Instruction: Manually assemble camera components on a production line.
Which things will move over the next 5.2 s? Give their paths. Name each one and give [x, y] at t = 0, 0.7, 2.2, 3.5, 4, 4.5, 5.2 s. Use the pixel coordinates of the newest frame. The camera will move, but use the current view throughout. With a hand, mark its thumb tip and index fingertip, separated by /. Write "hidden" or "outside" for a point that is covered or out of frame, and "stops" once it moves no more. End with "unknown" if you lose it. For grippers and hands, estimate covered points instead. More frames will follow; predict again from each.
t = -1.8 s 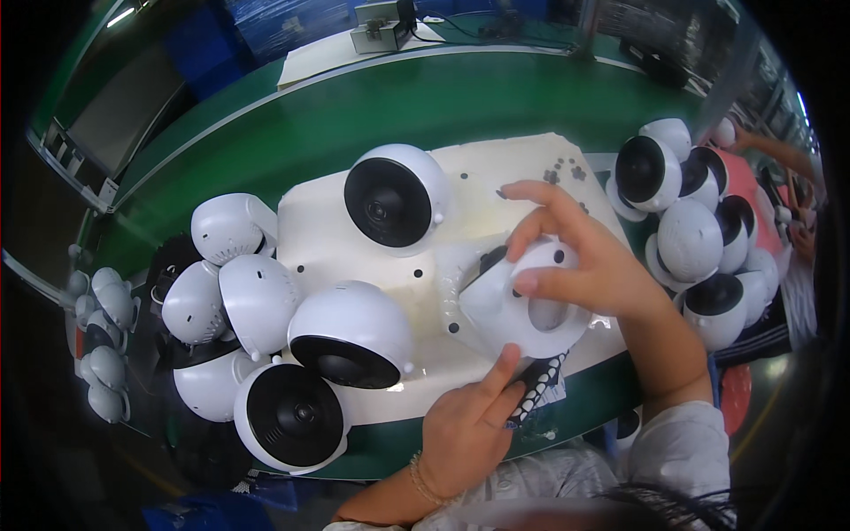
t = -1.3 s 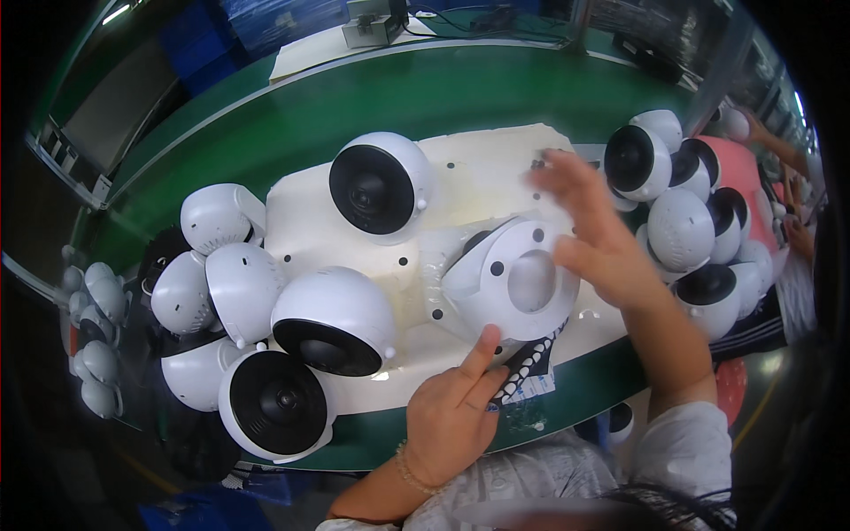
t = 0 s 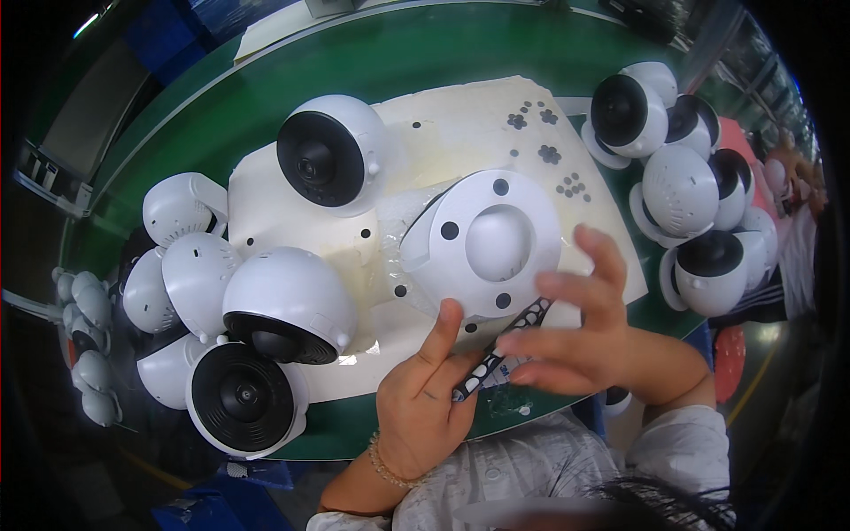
black sheet of adhesive foot pads: [502, 349] [507, 339] [504, 351] [475, 353] [466, 368] [474, 369] [480, 381]
left hand: [466, 375]/[469, 357] [468, 373]/[463, 362] [462, 392]/[468, 368] [455, 384]/[431, 350] [444, 382]/[427, 363] [445, 384]/[428, 365] [465, 404]/[474, 371]
right hand: [519, 365]/[514, 338] [553, 267]/[553, 257] [476, 98]/[471, 96] [551, 226]/[547, 194] [547, 342]/[548, 323] [526, 368]/[525, 353] [534, 436]/[511, 412]

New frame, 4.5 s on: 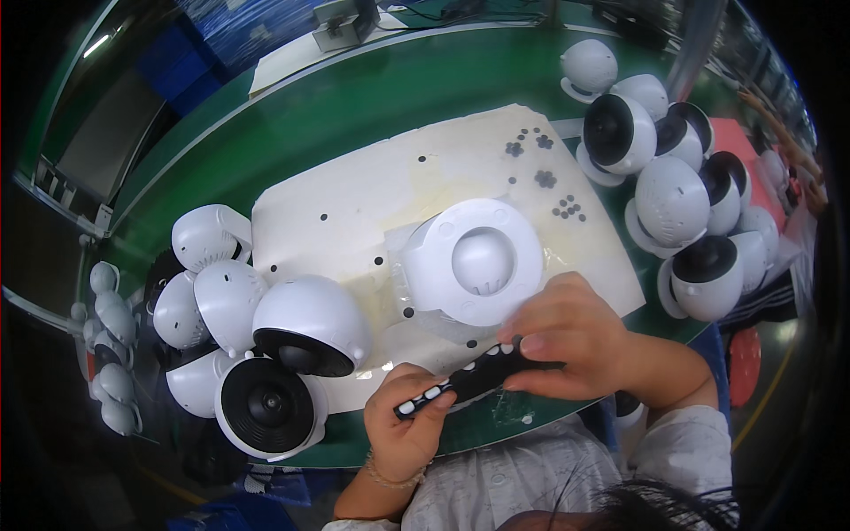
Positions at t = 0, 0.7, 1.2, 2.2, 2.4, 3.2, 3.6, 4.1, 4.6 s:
black sheet of adhesive foot pads: [471, 377] [477, 388] [502, 349] [495, 365] stops
left hand: [448, 392]/[433, 375] [466, 410]/[472, 380] [470, 387]/[477, 355] [463, 398]/[476, 361] [463, 399]/[479, 362] [465, 402]/[482, 361] [466, 395]/[481, 359] [465, 389]/[478, 358] [466, 386]/[477, 358]
right hand: [517, 375]/[510, 360] [525, 435]/[501, 412] [521, 219]/[529, 117] [520, 243]/[519, 158] [524, 229]/[556, 107] [482, 253]/[450, 163] [504, 277]/[463, 222] [497, 320]/[499, 317] [492, 320]/[491, 318]

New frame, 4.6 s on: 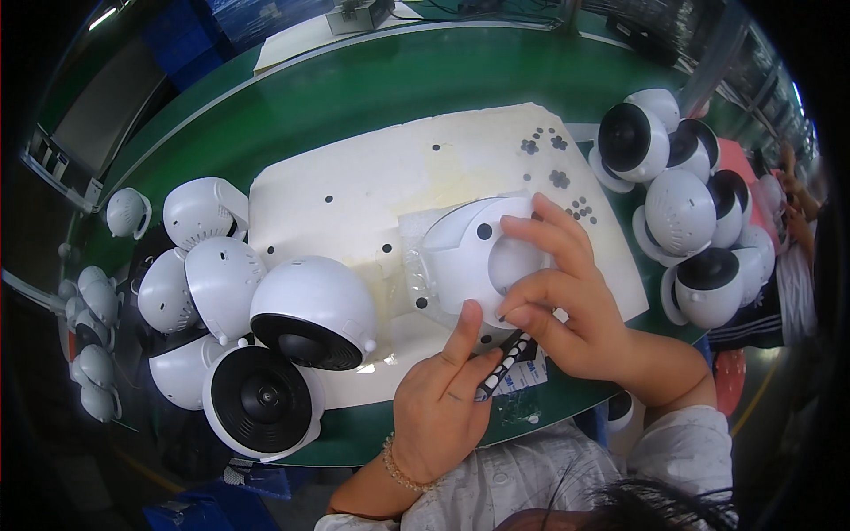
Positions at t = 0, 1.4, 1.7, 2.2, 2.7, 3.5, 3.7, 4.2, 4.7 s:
white dome camera with black face: [486, 260] [486, 260] [486, 260] [486, 260] [497, 258] [533, 69] stops
white dome camera with black face: [127, 212] [127, 212] [127, 212] [127, 212] [127, 212] [127, 212] [127, 212] [199, 126] [518, 270]
black sheet of adhesive foot pads: [507, 361] [515, 353] [514, 355] [510, 349] [515, 346] [475, 379] [460, 391] [473, 380] [507, 381]
left hand: [477, 384]/[491, 355] [489, 375]/[484, 359] [480, 374]/[477, 360] [482, 368]/[481, 355] [479, 371]/[480, 351] [445, 410]/[440, 381] [440, 406]/[444, 374] [441, 407]/[440, 386] [467, 412]/[460, 394]
right hand: [516, 316]/[515, 313] [557, 298]/[557, 291] [558, 310]/[556, 296] [548, 318]/[547, 285] [545, 275]/[522, 259] [369, 132]/[362, 131] [246, 183]/[238, 181] [284, 108]/[292, 98] [556, 228]/[534, 233]

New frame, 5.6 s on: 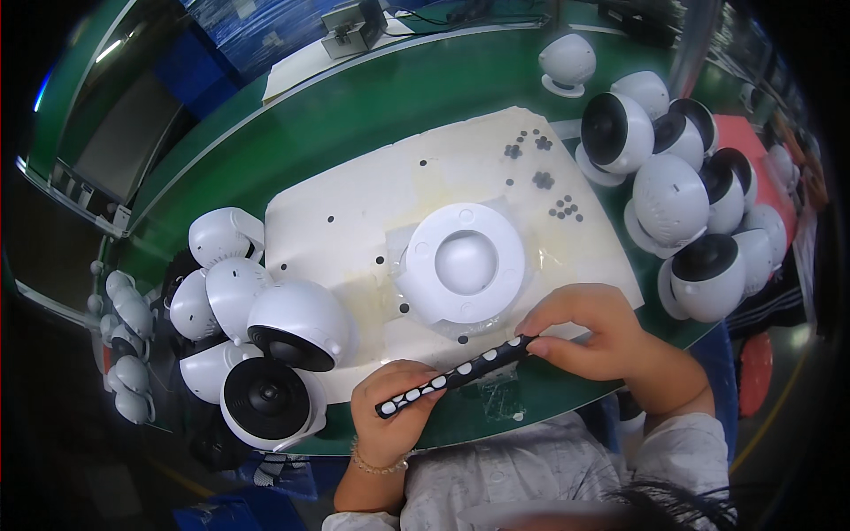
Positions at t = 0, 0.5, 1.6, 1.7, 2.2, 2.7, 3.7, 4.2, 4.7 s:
black sheet of adhesive foot pads: [457, 376] [453, 377] [497, 350] [501, 353] [501, 359] [502, 357] [499, 363] stops
left hand: [440, 388]/[432, 376] [439, 390]/[437, 373] [465, 383]/[473, 359] stops
right hand: [537, 348]/[527, 325] [522, 369]/[509, 362] [505, 226]/[507, 130] [500, 219]/[492, 127] [498, 226]/[486, 155] [484, 246]/[473, 153] [507, 308]/[499, 299] [497, 314]/[495, 312] [513, 331]/[501, 311]

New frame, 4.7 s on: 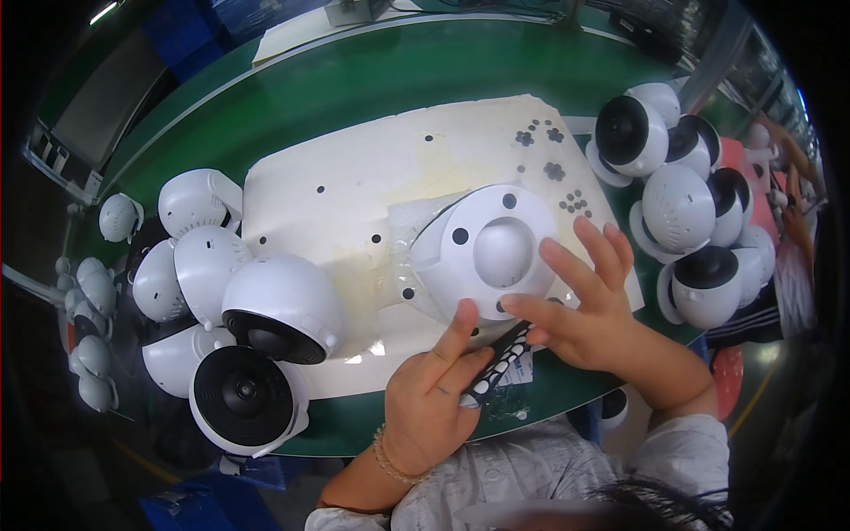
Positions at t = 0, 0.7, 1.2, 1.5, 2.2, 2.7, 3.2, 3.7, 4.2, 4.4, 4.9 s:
white dome camera with black face: [483, 254] [483, 254] [483, 254] [483, 254] [493, 250] [501, 55] [641, 53] stops
white dome camera with black face: [283, 309] [283, 309] [283, 309] [283, 309] [283, 309] [283, 309] [293, 307] [427, 276] [478, 257] stops
black sheet of adhesive foot pads: [502, 361] [510, 352] [507, 352] [509, 352] [507, 354] [524, 380] [551, 447] [552, 443] [477, 355] [480, 364] [463, 374]
left hand: [467, 384]/[484, 356] [469, 383]/[481, 357] [467, 383]/[477, 355] [467, 382]/[476, 355] [472, 383]/[477, 353] [479, 409]/[497, 377] [503, 451]/[533, 432] [489, 469]/[539, 442] [453, 377]/[439, 345] [461, 386]/[448, 364] [455, 384]/[447, 372]
right hand: [529, 326]/[520, 304] [558, 279]/[561, 271] [555, 338]/[562, 325] [554, 280]/[552, 273] [541, 276]/[518, 247] [500, 98]/[501, 92] [375, 366]/[355, 345] [487, 254]/[467, 245] [550, 340]/[558, 281] [535, 360]/[535, 315] [546, 350]/[537, 349]

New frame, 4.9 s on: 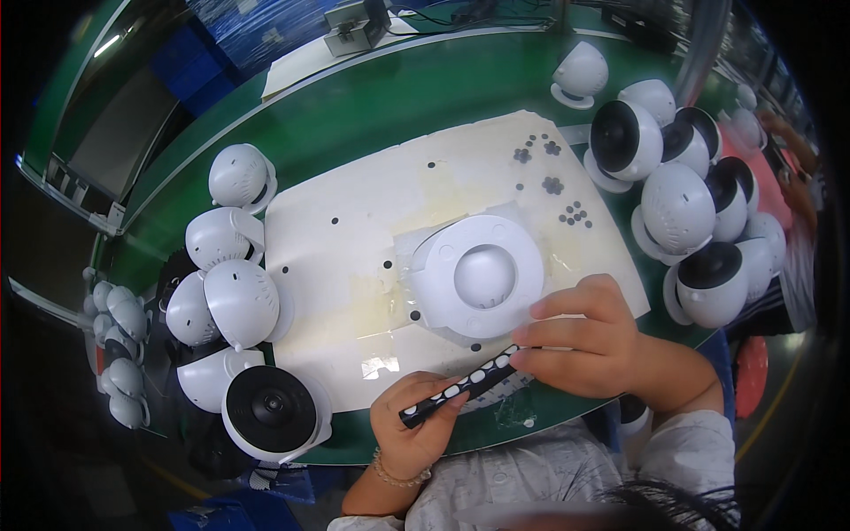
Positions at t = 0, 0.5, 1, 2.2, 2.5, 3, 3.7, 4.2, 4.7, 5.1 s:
black sheet of adhesive foot pads: [465, 384] [474, 369] [465, 381] [506, 364] [502, 366] [506, 367] [495, 371] [496, 368] [494, 369] [498, 360]
left hand: [462, 393]/[453, 383] [453, 382]/[443, 388] [466, 388]/[453, 393] [469, 395]/[470, 375] [474, 394]/[478, 370] stops
right hand: [541, 359]/[528, 359] [552, 353]/[547, 356] [512, 403]/[493, 418] [532, 253]/[500, 218] [476, 252]/[453, 187] [477, 253]/[464, 181] [508, 293]/[488, 276] [498, 323]/[499, 322] [513, 327]/[500, 315] [496, 385]/[483, 370]

